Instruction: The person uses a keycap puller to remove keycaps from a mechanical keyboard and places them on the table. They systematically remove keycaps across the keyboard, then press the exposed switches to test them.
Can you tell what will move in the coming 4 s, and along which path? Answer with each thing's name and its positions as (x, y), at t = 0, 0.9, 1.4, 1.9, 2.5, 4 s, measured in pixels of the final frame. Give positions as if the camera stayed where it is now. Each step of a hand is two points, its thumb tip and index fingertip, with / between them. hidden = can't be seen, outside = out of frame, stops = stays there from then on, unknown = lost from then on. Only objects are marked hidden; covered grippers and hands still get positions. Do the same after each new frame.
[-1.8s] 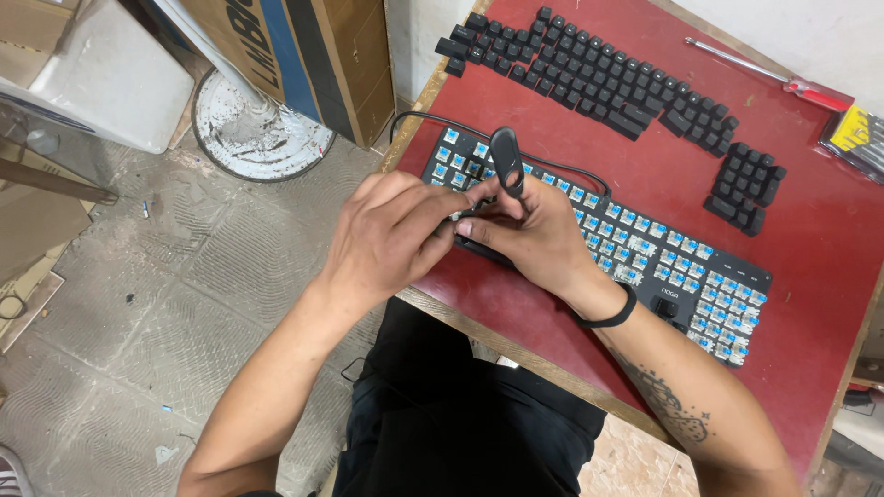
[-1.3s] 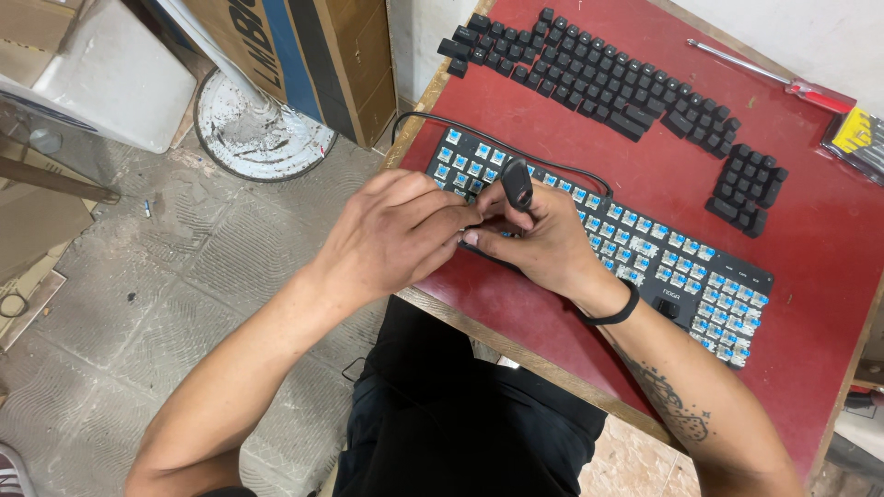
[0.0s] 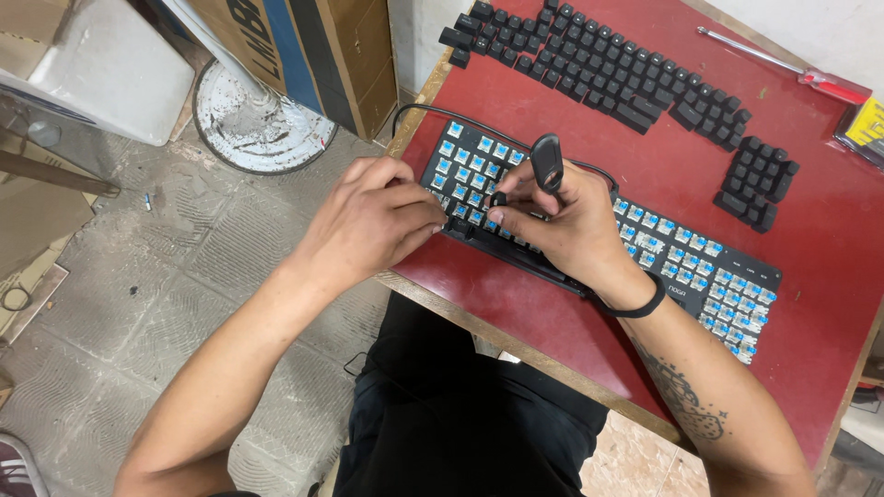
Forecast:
black-handled keycap puller: (547, 166) (541, 175) (620, 116) (608, 126) (603, 130) (590, 137)
small black keycap: (499, 199) (505, 203) (483, 81) (489, 74) (487, 65) (484, 64)
left hand: (444, 223)/(438, 220) (489, 208)/(493, 201) (472, 93)/(474, 77) (483, 78)/(479, 70) (480, 64)/(477, 64) (464, 53)/(455, 60)
right hand: (496, 208)/(544, 217) (500, 216)/(506, 205) (550, 163)/(595, 185) (549, 166)/(609, 189) (546, 173)/(608, 193) (537, 177)/(582, 198)

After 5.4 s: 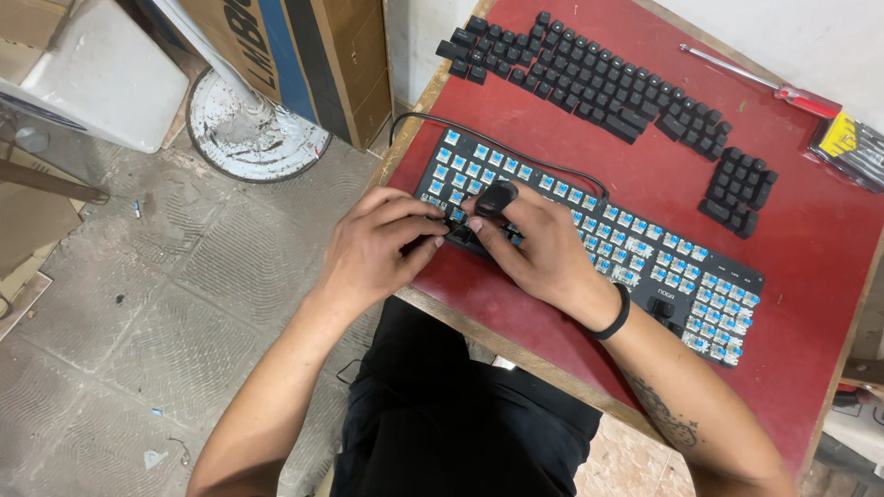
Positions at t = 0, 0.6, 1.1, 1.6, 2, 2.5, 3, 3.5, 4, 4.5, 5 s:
black-handled keycap puller: (495, 202) (467, 223) (478, 218) (525, 188) (530, 206) (535, 235) (546, 234) (644, 168) (660, 157) (642, 134) (590, 177)
small black keycap: (457, 231) hidden hidden (459, 220) (461, 223) (467, 218) (456, 197) (481, 119) (499, 92) (501, 83) (502, 79)
left hand: (436, 237)/(440, 233) (436, 236)/(440, 236) (434, 235)/(435, 238) (445, 237)/(446, 223) (463, 236)/(466, 210) (468, 234)/(466, 206) (452, 212)/(455, 176) (478, 128)/(483, 113) (495, 78)/(485, 86) (499, 69)/(491, 76) (483, 243)/(483, 221)
right hand: (476, 217)/(464, 209) (461, 224)/(452, 228) (463, 225)/(448, 221) (492, 211)/(480, 205) (493, 221)/(482, 214) (492, 228)/(488, 225) (504, 215)/(496, 213) (591, 155)/(598, 152) (607, 146)/(614, 142) (597, 158)/(597, 133) (594, 204)/(591, 213)

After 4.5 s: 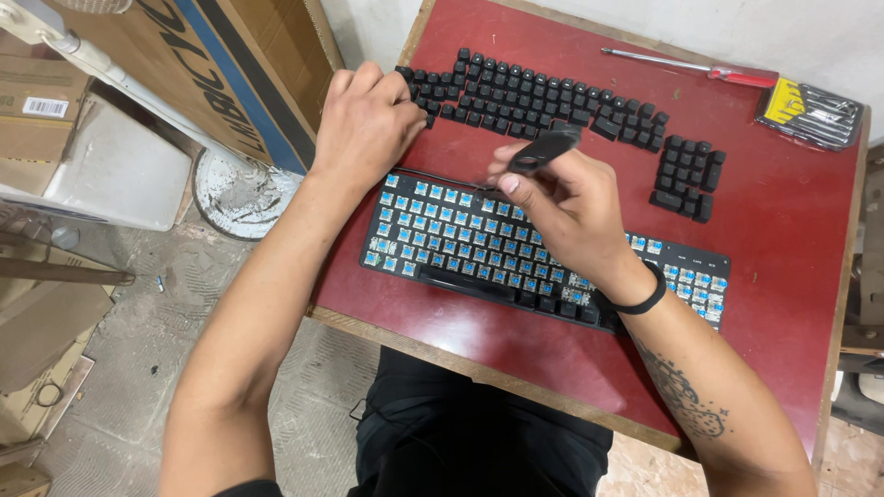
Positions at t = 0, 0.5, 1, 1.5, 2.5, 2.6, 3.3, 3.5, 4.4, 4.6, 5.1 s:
black-handled keycap puller: (540, 152) (513, 196) (520, 304) (515, 308) (584, 256) (597, 252) (576, 263) (575, 262) (614, 219) (598, 251) (568, 274)
black spacebar keycap: (467, 283) (467, 283) (467, 285) (464, 286) (493, 246) (488, 195) (483, 139) (482, 137) (476, 133) stops
left hand: (423, 109)/(417, 117) (430, 274)/(427, 253) (430, 283)/(427, 265) (428, 276)/(423, 266) (460, 237)/(459, 222) (462, 186)/(460, 176) (453, 132)/(451, 138) (450, 128)/(449, 136) (501, 252)/(492, 242) (512, 302)/(504, 290) (502, 301)/(499, 298)
right hand: (504, 181)/(501, 158) (521, 221)/(522, 229) (503, 311)/(512, 283) (504, 309)/(510, 287) (539, 264)/(549, 221) (554, 253)/(554, 220) (539, 266)/(538, 253) (538, 268)/(537, 254) (622, 231)/(571, 255) (559, 259)/(548, 261) (543, 287)/(537, 284)

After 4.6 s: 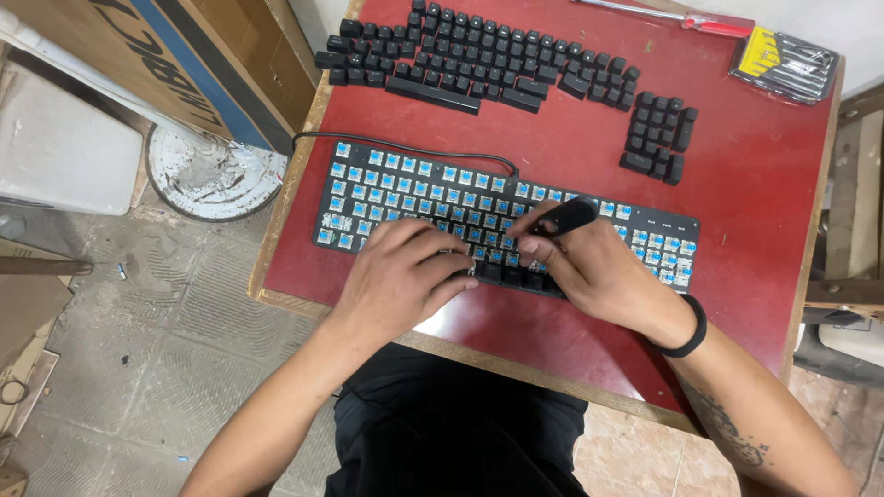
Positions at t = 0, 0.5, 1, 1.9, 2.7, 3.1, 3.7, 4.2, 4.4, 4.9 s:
black-handled keycap puller: (564, 220) (533, 245) (517, 254) (522, 260) (583, 240) (618, 246) (581, 209) (583, 212) (587, 216) (604, 195)
small black keycap: (490, 272) (490, 272) (485, 272) (482, 272) (500, 264) (481, 244) hidden hidden hidden (534, 231)
blue keyboard switch: hidden hidden hidden hidden hidden (479, 249) hidden hidden hidden (488, 285)
left hand: (476, 277)/(468, 265) (467, 276)/(464, 273) (467, 273)/(465, 270) (468, 274)/(465, 273) (494, 276)/(491, 256) (482, 260)/(474, 240) (527, 254)/(517, 244) (518, 252)/(510, 246) (520, 254)/(512, 250) (492, 280)/(483, 279)
right hand: (523, 230)/(513, 233) (507, 260)/(502, 257) (499, 266)/(490, 267) (505, 265)/(488, 264) (538, 253)/(531, 248) (565, 249)/(555, 246) (517, 267)/(577, 263) (517, 266)/(577, 262) (519, 265)/(583, 262) (529, 241)/(590, 245)

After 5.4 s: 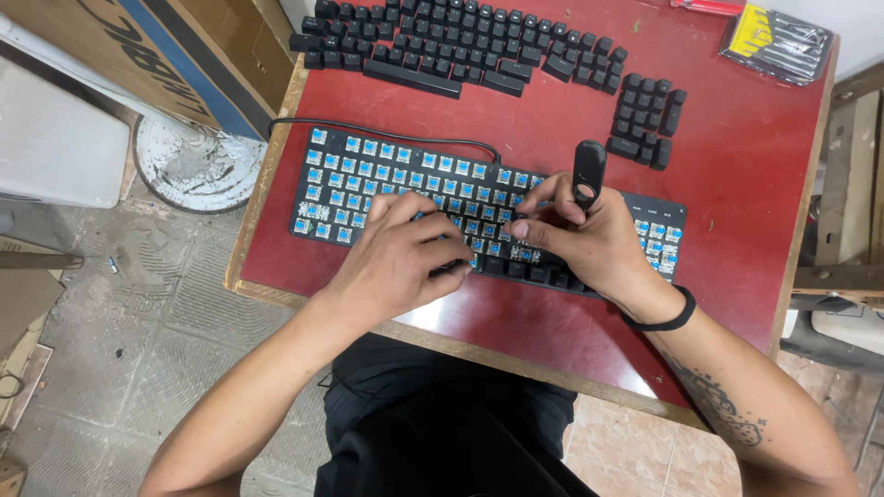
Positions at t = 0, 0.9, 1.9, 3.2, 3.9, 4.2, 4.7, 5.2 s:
black-handled keycap puller: (587, 175) (583, 177) (571, 203) (595, 182) (616, 165) (626, 151) (546, 234) (517, 243)
small black keycap: (518, 217) (517, 218) (503, 224) (483, 95) (478, 92) stops
left hand: (472, 263)/(464, 259) (466, 266)/(462, 256) (476, 247)/(470, 232) (477, 92)/(470, 96) (490, 105)/(482, 98) (488, 227)/(481, 217) (468, 265)/(466, 260) (467, 264)/(466, 261)
right hand: (512, 225)/(573, 228) (511, 228)/(571, 228) (505, 235)/(560, 244) (537, 203)/(576, 223) (562, 183)/(597, 214) (606, 168)/(561, 207) (511, 248)/(503, 252) (493, 261)/(488, 252)

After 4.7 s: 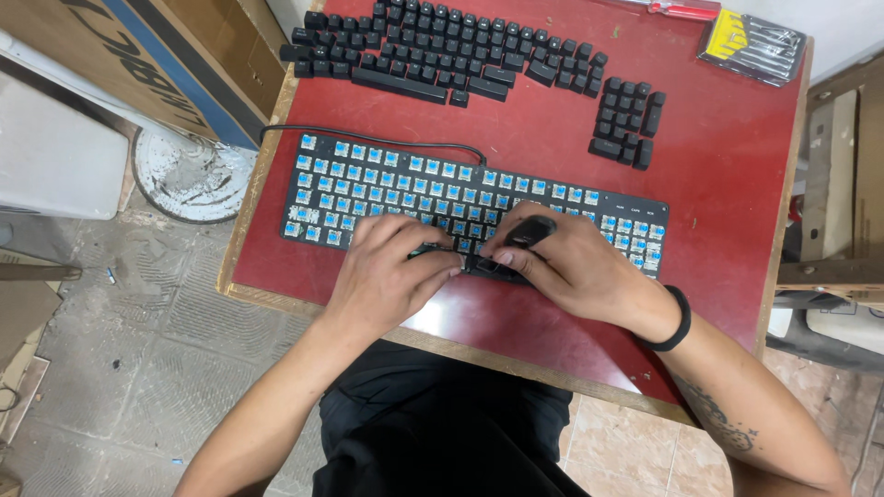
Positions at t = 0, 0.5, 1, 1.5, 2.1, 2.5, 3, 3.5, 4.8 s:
black-handled keycap puller: (528, 233) (502, 243) (499, 257) (528, 216) (573, 207) (575, 222) (552, 212) (589, 179) (582, 187)
small black keycap: (479, 265) (479, 265) (473, 265) (481, 255) (487, 251) (481, 241) (498, 233) (515, 226) (507, 228)
left hand: (455, 266)/(454, 262) (454, 265)/(454, 262) (454, 266)/(453, 262) (460, 268)/(454, 255) (487, 277)/(478, 255) (470, 243)/(467, 232) (489, 251)/(478, 253) (475, 269)/(471, 271) (498, 251)/(501, 216)
right hand: (494, 247)/(488, 251) (478, 260)/(474, 252) (478, 262)/(472, 262) (503, 232)/(483, 236) (525, 227)/(504, 231) (503, 246)/(542, 253) (488, 267)/(538, 259) (509, 238)/(565, 229) (503, 238)/(556, 231)

